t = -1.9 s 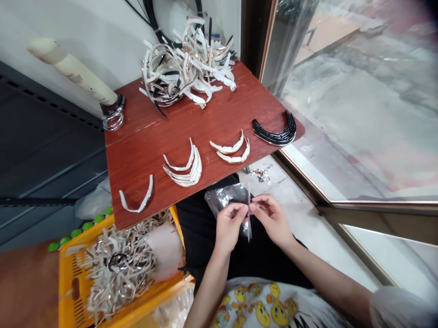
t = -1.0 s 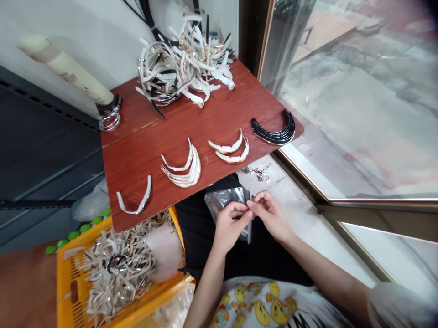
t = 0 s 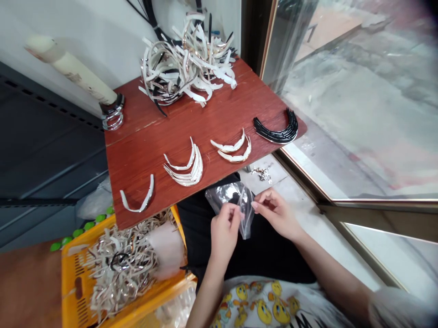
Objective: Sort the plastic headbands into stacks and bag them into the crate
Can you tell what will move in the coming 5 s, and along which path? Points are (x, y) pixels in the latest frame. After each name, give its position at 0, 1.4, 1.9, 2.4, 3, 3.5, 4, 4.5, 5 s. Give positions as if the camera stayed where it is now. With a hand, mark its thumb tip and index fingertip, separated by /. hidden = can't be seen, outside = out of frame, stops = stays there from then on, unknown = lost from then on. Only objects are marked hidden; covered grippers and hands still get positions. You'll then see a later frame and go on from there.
clear zip bag: (231, 200) (225, 194) (224, 193) (225, 193) (225, 191) (225, 193) (225, 193) (218, 193) (215, 197)
stack of black headbands: (278, 136) (275, 132) (275, 133) (276, 134) (279, 137) (278, 136) (277, 138) (245, 210) (245, 212)
left hand: (238, 210)/(240, 214) (237, 205)/(230, 192) (239, 204)/(229, 190) (240, 203)/(230, 189) (242, 202)/(231, 187) (242, 201)/(232, 186) (242, 201)/(232, 186) (235, 208)/(229, 187) (234, 211)/(229, 191)
right hand: (255, 204)/(261, 204) (286, 143)/(283, 135) (281, 144)/(284, 122) (282, 145)/(279, 123) (282, 146)/(277, 136) (285, 146)/(279, 140) (289, 149)/(278, 145) (259, 214)/(245, 214) (260, 215)/(245, 215)

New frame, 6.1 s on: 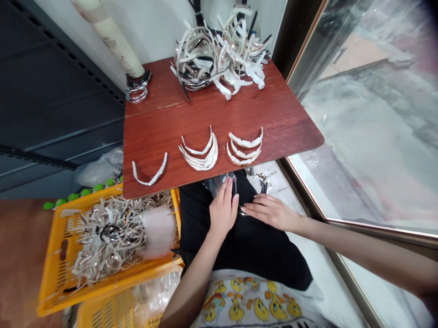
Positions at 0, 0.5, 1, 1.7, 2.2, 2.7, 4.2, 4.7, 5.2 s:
clear zip bag: (221, 185) (224, 185) (224, 186) (234, 190) (314, 189) (233, 237) (147, 302) hidden hidden
stack of black headbands: (246, 209) (248, 207) (254, 204) (264, 198) (280, 206) (225, 273) hidden hidden hidden
left hand: (236, 196)/(233, 179) (237, 197)/(237, 180) (233, 200)/(237, 183) (270, 200)/(278, 180) (356, 261)/(336, 193) (219, 265)/(227, 237) (146, 290)/(130, 293) (193, 207)/(197, 199) (196, 166)/(190, 152)
right hand: (256, 213)/(242, 210) (257, 211)/(250, 202) unknown

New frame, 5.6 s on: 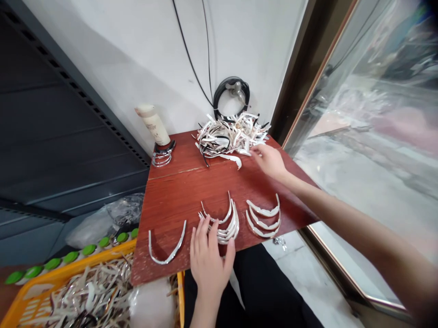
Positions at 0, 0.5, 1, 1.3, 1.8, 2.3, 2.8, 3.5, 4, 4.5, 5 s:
stack of white headbands: (264, 221) (264, 221) (264, 221) (264, 221) (268, 215) (268, 211) stops
white headband: (252, 150) (261, 187) (263, 196) (264, 196) (263, 196) (261, 202) (262, 203) (262, 203) hidden hidden hidden
white headband: (233, 159) (233, 159) (233, 159) (233, 159) (233, 159) (233, 159) (239, 169) (264, 182) (264, 195) (261, 199) (263, 200)
left hand: (226, 239)/(218, 222) (227, 236)/(217, 220) (228, 237)/(219, 222) (262, 249)/(272, 229) (280, 229)/(286, 221) (285, 230)/(281, 220) (287, 232)/(281, 218) (287, 233)/(281, 218) (292, 232)/(275, 209) stops
right hand: (251, 152)/(250, 154) (273, 184)/(274, 178) (274, 197)/(270, 195) (272, 196)/(271, 197) (274, 209)/(273, 211) (264, 198)/(264, 201) (248, 168)/(247, 169) (273, 190)/(266, 191) (271, 189)/(271, 193) (265, 201)/(264, 208) (268, 144)/(267, 146)

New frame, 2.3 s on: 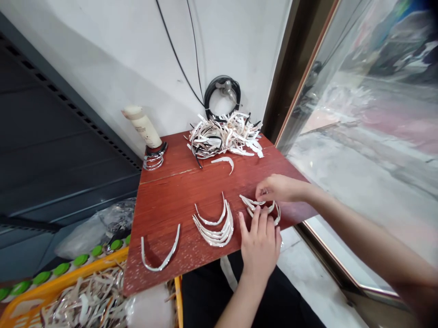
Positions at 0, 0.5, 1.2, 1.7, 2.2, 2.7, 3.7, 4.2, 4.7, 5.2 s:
white headband: (225, 160) (231, 169) (257, 181) (258, 194) (255, 199) (257, 199) hidden hidden hidden hidden
white headband: (256, 148) (256, 148) (256, 148) (256, 148) (256, 148) (256, 148) (251, 187) (254, 189) stops
white headband: hidden hidden hidden hidden hidden hidden hidden (256, 141) (266, 165) (254, 186)
left hand: (279, 228)/(275, 218) (281, 230)/(275, 216) (282, 231)/(275, 217) (286, 230)/(268, 208) stops
right hand: (258, 197)/(258, 200) (241, 168)/(240, 169) (267, 189)/(260, 190) (264, 188)/(265, 191) (258, 200)/(259, 207) (260, 142)/(260, 144) (242, 178)/(242, 178) (256, 144)/(258, 145) (270, 171)/(270, 167) (259, 186)/(256, 189)

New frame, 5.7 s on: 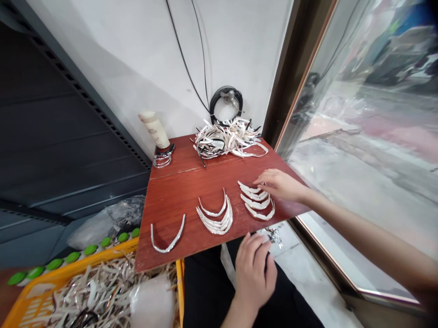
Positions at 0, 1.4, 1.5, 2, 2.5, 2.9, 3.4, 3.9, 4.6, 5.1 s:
stack of white headbands: (257, 201) (265, 209) stops
clear zip bag: hidden outside outside (152, 327) outside (227, 290) (246, 272) (253, 275) (235, 256) (237, 256)
left hand: (266, 256)/(271, 243) outside outside outside (158, 327)/outside (245, 277)/(241, 287) (258, 265)/(254, 267) (254, 263)/(252, 271) (239, 275)/(244, 255) (241, 269)/(240, 251)

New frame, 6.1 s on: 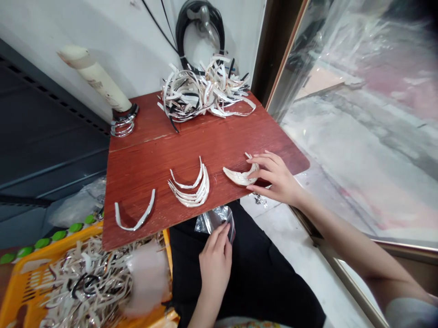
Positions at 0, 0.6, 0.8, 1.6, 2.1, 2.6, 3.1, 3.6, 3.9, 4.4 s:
stack of white headbands: (242, 177) (242, 177) (241, 177) (240, 176) (240, 176) (241, 177) (242, 238) (246, 239) (249, 241) (226, 254)
clear zip bag: (216, 222) (216, 221) (217, 221) (221, 221) (221, 221) (215, 222) (216, 225) (220, 230) (223, 234) (230, 256)
left hand: (225, 239)/(231, 225) (227, 235)/(232, 222) (227, 233)/(231, 221) (225, 229)/(229, 218) (226, 229)/(229, 218) (225, 231)/(228, 217) (232, 234)/(234, 214) (242, 240)/(246, 223) (241, 240)/(246, 225) (237, 268)/(240, 235)
right hand: (249, 187)/(249, 180) (250, 184)/(251, 182) (249, 184)/(250, 180) (247, 185)/(247, 178) (246, 185)/(245, 180) (246, 187)/(243, 171) (251, 249)/(249, 242) (244, 247)/(244, 236) (253, 240)/(253, 224) (254, 259)/(247, 246)

